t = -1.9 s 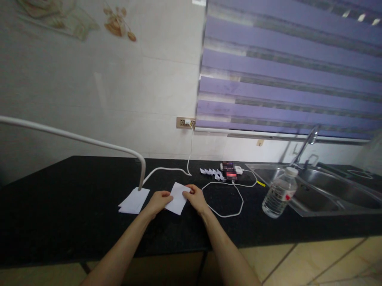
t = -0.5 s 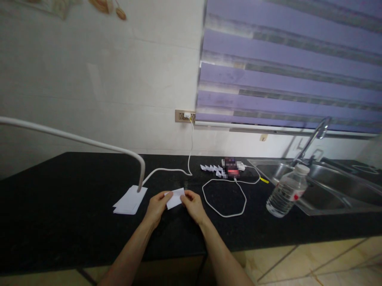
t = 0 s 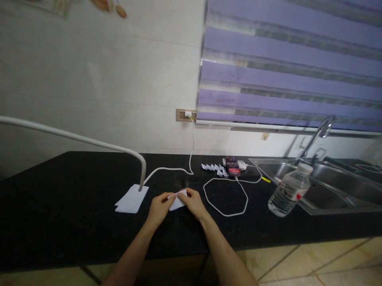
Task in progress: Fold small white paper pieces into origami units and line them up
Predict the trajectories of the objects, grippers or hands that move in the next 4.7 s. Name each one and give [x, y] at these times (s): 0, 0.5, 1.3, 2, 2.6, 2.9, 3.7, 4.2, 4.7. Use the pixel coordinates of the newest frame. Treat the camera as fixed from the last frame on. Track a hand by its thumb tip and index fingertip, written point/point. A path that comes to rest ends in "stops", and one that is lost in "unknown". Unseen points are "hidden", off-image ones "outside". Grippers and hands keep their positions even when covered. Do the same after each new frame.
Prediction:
small white folding paper: [178, 201] [179, 199] [177, 192] [177, 192] [179, 199] [181, 195] [176, 202] [178, 193] [178, 198]
left hand: [176, 196]/[176, 196] [174, 195]/[175, 195] [177, 195]/[177, 201] [176, 195]/[177, 201] [175, 196]/[177, 202] [170, 196]/[173, 200] [168, 198]/[169, 204] [172, 194]/[174, 196] [172, 196]/[175, 202]

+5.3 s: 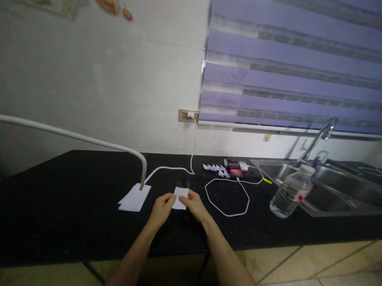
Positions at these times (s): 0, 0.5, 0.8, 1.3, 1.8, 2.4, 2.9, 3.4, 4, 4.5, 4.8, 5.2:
right hand: [180, 198]/[178, 193] [181, 198]/[179, 194] [181, 198]/[178, 197] [183, 199]/[178, 200] [184, 200]/[178, 203] [185, 199]/[180, 194] [187, 190]/[181, 192] [185, 192]/[181, 193] [183, 195]/[181, 194] [181, 197]/[179, 198] [181, 198]/[180, 199] [182, 195]/[179, 197]

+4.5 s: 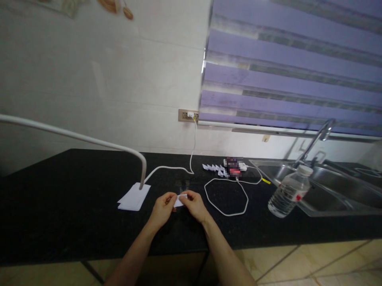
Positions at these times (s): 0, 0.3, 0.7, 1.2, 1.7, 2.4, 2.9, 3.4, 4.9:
small white folding paper: [180, 201] [179, 202] [180, 201] [178, 198] [181, 205] [180, 196] [181, 198] [180, 197] [181, 193]
left hand: [178, 196]/[179, 199] [179, 197]/[180, 200] [177, 197]/[179, 198] [176, 195]/[178, 197] [181, 202]/[180, 209] [183, 201]/[182, 207] [181, 200]/[178, 210] [179, 199]/[176, 209] [179, 196]/[179, 204]
right hand: [181, 197]/[179, 198] [180, 198]/[180, 198] [182, 194]/[178, 197] [182, 192]/[179, 196] [182, 195]/[181, 198] [181, 195]/[179, 198] [183, 192]/[181, 201] [186, 189]/[185, 200] [196, 184]/[187, 194]

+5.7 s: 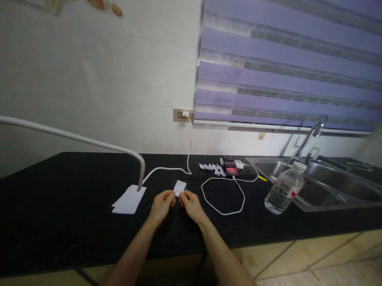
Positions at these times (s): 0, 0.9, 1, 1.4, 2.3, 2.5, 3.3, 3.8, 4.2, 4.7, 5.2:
small white folding paper: [180, 188] [174, 198] [173, 196] [173, 196] [177, 198] [177, 197] [174, 209] stops
left hand: [176, 193]/[176, 198] [170, 192]/[171, 199] [170, 190]/[172, 196] [173, 190]/[173, 198] [175, 193]/[177, 199] [176, 195]/[177, 198] [173, 201]/[171, 208] [169, 210]/[173, 204] stops
right hand: [180, 193]/[180, 201] [179, 200]/[175, 192] [177, 200]/[172, 195] [176, 199]/[173, 197] [181, 194]/[176, 197] [182, 193]/[178, 196] [176, 203]/[174, 203] [181, 203]/[178, 201] [182, 202]/[179, 197] [182, 200]/[179, 201] [181, 206]/[180, 206]

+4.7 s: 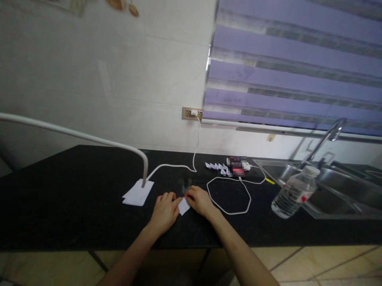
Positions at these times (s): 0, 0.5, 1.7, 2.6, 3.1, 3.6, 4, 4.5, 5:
right hand: [188, 197]/[186, 198] [187, 202]/[186, 203] [188, 202]/[187, 204] [187, 201]/[187, 203] [188, 203]/[189, 205] [194, 207]/[186, 204] [194, 205]/[191, 204] [195, 205]/[190, 201] [187, 202]/[188, 200]

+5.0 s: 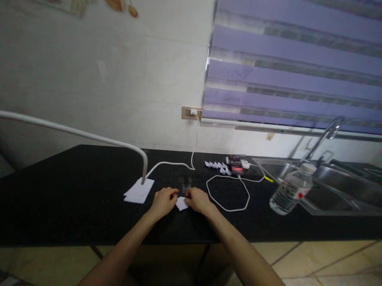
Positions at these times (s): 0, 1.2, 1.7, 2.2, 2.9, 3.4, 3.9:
small white folding paper: [181, 203] [186, 195] [185, 193] [185, 184] [184, 185] [185, 184] [183, 188]
left hand: [178, 197]/[181, 193] [182, 193]/[183, 195] [181, 194]/[179, 199] [181, 186]/[182, 188] [180, 188]/[181, 188] [183, 191]/[184, 192] [184, 193]/[186, 199]
right hand: [187, 199]/[188, 197] [184, 191]/[183, 191] [184, 186]/[183, 191] [196, 183]/[193, 176] [184, 195]/[181, 192] [189, 190]/[187, 189] [189, 190]/[187, 190]

